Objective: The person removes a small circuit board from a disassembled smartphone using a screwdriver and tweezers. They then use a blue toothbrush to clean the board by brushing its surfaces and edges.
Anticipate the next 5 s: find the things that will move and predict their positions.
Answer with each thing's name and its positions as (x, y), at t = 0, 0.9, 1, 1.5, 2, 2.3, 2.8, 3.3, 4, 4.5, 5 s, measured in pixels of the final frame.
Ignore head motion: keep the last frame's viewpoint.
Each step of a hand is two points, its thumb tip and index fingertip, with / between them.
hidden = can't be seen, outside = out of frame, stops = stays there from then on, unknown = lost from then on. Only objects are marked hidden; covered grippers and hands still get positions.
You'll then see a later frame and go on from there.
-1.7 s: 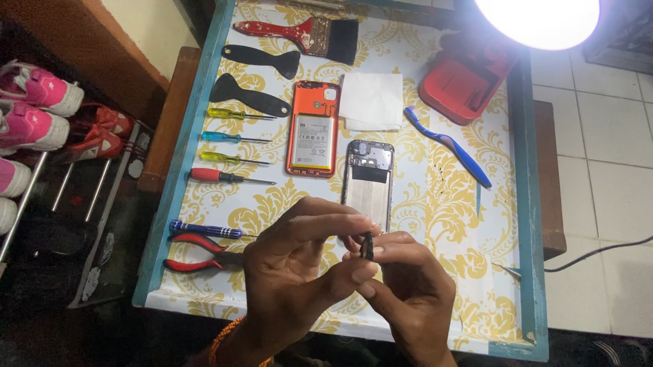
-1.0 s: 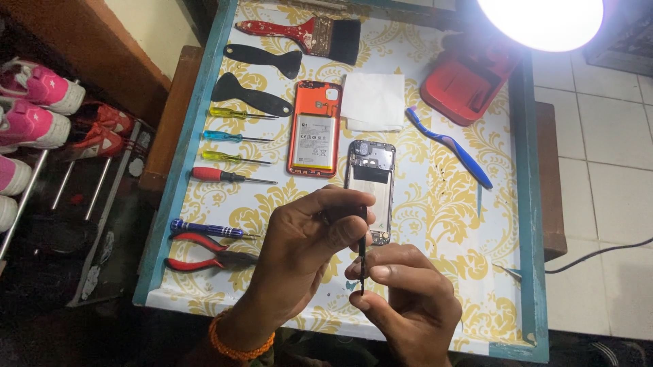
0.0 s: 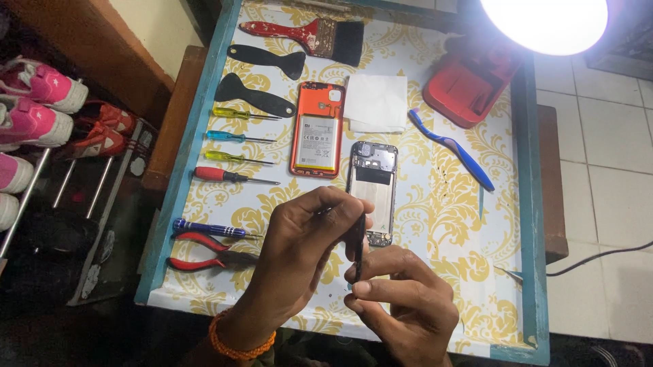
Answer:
small black circuit board: (359, 252) (373, 252) (375, 250) (394, 236) (393, 246) (393, 250) (408, 263) (404, 287) (393, 286) (388, 275) (387, 275)
left hand: (356, 205)/(371, 214) (366, 220)/(383, 207) (367, 222)/(384, 205) (358, 229)/(370, 195) (360, 258)/(356, 227) (361, 265)/(353, 236) (383, 307)/(370, 275) (390, 314)/(419, 264) (379, 306)/(403, 239) (378, 294)/(397, 239) (378, 295)/(398, 239)
right hand: (349, 300)/(358, 290) (362, 299)/(377, 288) (363, 295)/(378, 287) (422, 273)/(426, 253) (439, 261)/(425, 238) (437, 265)/(419, 238) (446, 249)/(410, 231) (427, 259)/(381, 254) (416, 232)/(390, 229) (402, 235)/(384, 232) (402, 235)/(384, 234)

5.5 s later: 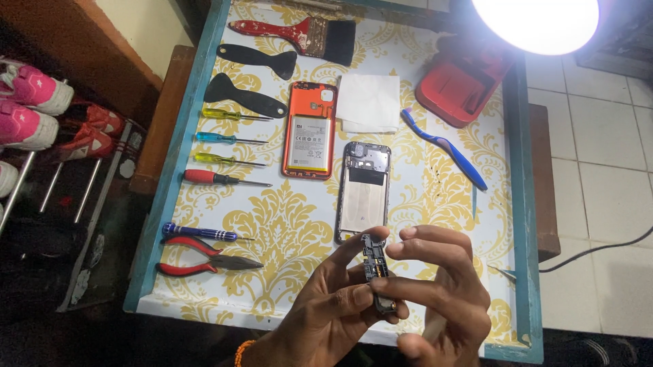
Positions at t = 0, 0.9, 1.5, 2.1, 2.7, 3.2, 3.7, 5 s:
small black circuit board: (377, 272) (372, 262) (363, 259) (365, 262) (370, 270) (360, 270) (368, 266) (343, 238)
left hand: (370, 296)/(384, 232) (361, 282)/(379, 223) (362, 285)/(355, 218) (344, 265)/(334, 246) (368, 282)/(364, 263) (353, 277)/(341, 259) (351, 270)/(347, 255) (335, 242)/(310, 204)
right hand: (411, 347)/(380, 285) (407, 320)/(427, 309) (383, 312)/(399, 281) (386, 273)/(397, 285) (377, 281)/(388, 266) (380, 283)/(393, 270) (387, 278)/(401, 266) (354, 260)/(359, 251)

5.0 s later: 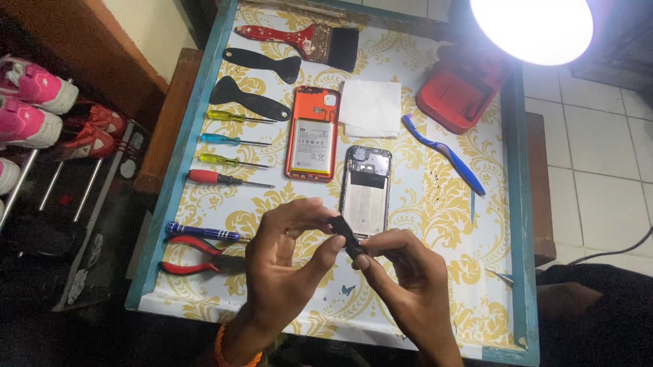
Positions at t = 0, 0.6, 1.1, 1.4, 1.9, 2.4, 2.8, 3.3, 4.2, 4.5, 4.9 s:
small black circuit board: (348, 239) (352, 225) (342, 227) (348, 228) (348, 222) (361, 227) (367, 231) (371, 260) (335, 221) (330, 217) (336, 229)
blue toothbrush: (446, 151) (446, 151) (450, 153) (459, 151) (393, 219) (410, 217) (411, 222) (408, 229) (378, 241) (359, 270) (389, 239)
left hand: (340, 242)/(317, 204) (355, 241)/(361, 212) (340, 227)/(346, 192) (340, 223)/(341, 200) (335, 222)/(320, 218) (332, 221)/(362, 213) (339, 234)/(369, 217) (358, 294)/(369, 237) (325, 247)/(337, 189) (313, 248)/(332, 186) (323, 257)/(348, 196)
right hand: (358, 260)/(363, 251) (406, 220)/(404, 208) (448, 160)/(452, 145) (458, 150)/(461, 147) (365, 234)/(369, 241) (384, 233)/(386, 239) (388, 231)/(398, 244) (387, 244)/(369, 236) (374, 251)/(363, 233) (359, 279)/(346, 266) (383, 248)/(381, 233)

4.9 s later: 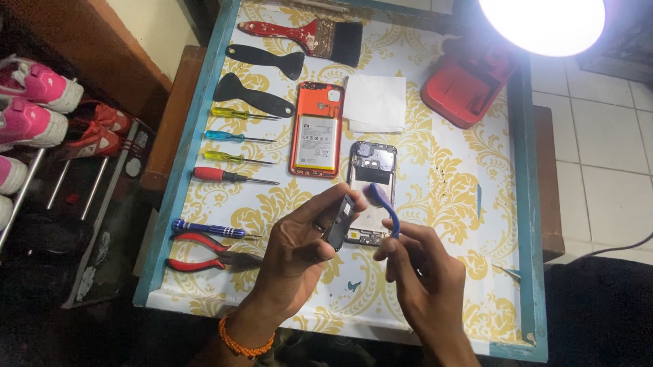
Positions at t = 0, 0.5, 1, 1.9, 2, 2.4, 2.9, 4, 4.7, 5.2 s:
blue toothbrush: (395, 233) (390, 230) (383, 234) (369, 259) (375, 242) (375, 256) (377, 253) (390, 238) (374, 274) (377, 266)
left hand: (328, 251)/(353, 191) (330, 248)/(346, 189) (337, 254)/(344, 188) (328, 238)/(342, 182) (328, 243)/(346, 188) (336, 241)/(350, 187) (336, 244)/(353, 189) (337, 248)/(352, 191) (344, 242)/(349, 192) (338, 251)/(353, 192)
right hand: (388, 243)/(386, 228) (384, 240)/(383, 224) (376, 242)/(372, 230) (363, 271)/(356, 255) (368, 254)/(363, 240) (367, 269)/(361, 256) (369, 264)/(364, 253) (383, 246)/(382, 237) (368, 286)/(357, 268) (370, 277)/(363, 264)

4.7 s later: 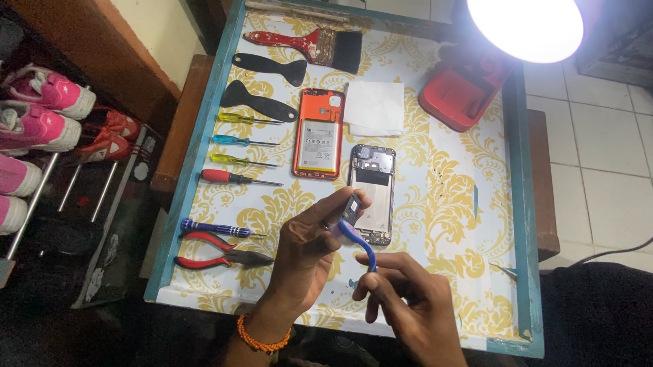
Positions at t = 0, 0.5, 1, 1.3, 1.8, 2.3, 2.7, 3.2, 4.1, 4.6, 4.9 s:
blue toothbrush: (372, 268) (376, 260) (376, 252) (384, 257) (377, 254) (367, 276) (366, 275) (373, 260) (383, 240) (373, 261) (382, 238)
left hand: (344, 237)/(349, 191) (338, 244)/(352, 191) (338, 250)/(354, 196) (338, 244)/(350, 192) (337, 245)/(353, 194) (339, 240)/(348, 193) (338, 240)/(347, 194) (329, 246)/(349, 196) (337, 248)/(353, 195) stops
right hand: (367, 278)/(357, 263) (369, 270)/(362, 259) (369, 262)/(366, 252) (376, 269)/(371, 252) (370, 264)/(370, 255) (360, 281)/(357, 266) (359, 285)/(354, 267) (365, 268)/(363, 254) (376, 247)/(374, 239) (365, 270)/(361, 258) (374, 245)/(371, 237)

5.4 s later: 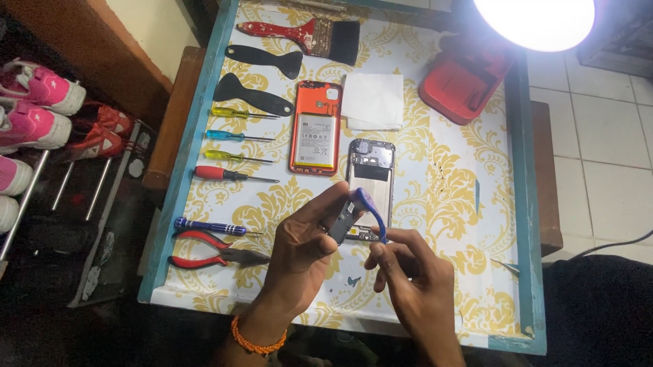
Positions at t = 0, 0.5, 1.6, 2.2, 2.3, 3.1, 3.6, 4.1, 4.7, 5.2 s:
small black circuit board: (342, 219) (343, 216) (382, 258) (381, 258) (380, 260) (339, 237) (340, 240) (340, 244) (339, 237) (340, 246)
blue toothbrush: (383, 238) (369, 270) (414, 255) (404, 262) (403, 264) (378, 267) (386, 253) (386, 256) (374, 290) (385, 266)
left hand: (329, 244)/(346, 187) (331, 246)/(341, 185) (395, 304)/(383, 206) (388, 303)/(373, 218) (389, 308)/(371, 216) (328, 276)/(329, 180) (330, 278)/(334, 182) (329, 281)/(335, 184) (322, 285)/(330, 179) (326, 284)/(334, 183)
right hand: (374, 248)/(372, 238) (361, 280)/(357, 267) (393, 257)/(388, 264) (388, 259)/(376, 251) (388, 260)/(377, 264) (375, 272)/(371, 268) (379, 261)/(380, 254) (380, 264)/(380, 258) (367, 297)/(362, 287) (378, 272)/(376, 269)

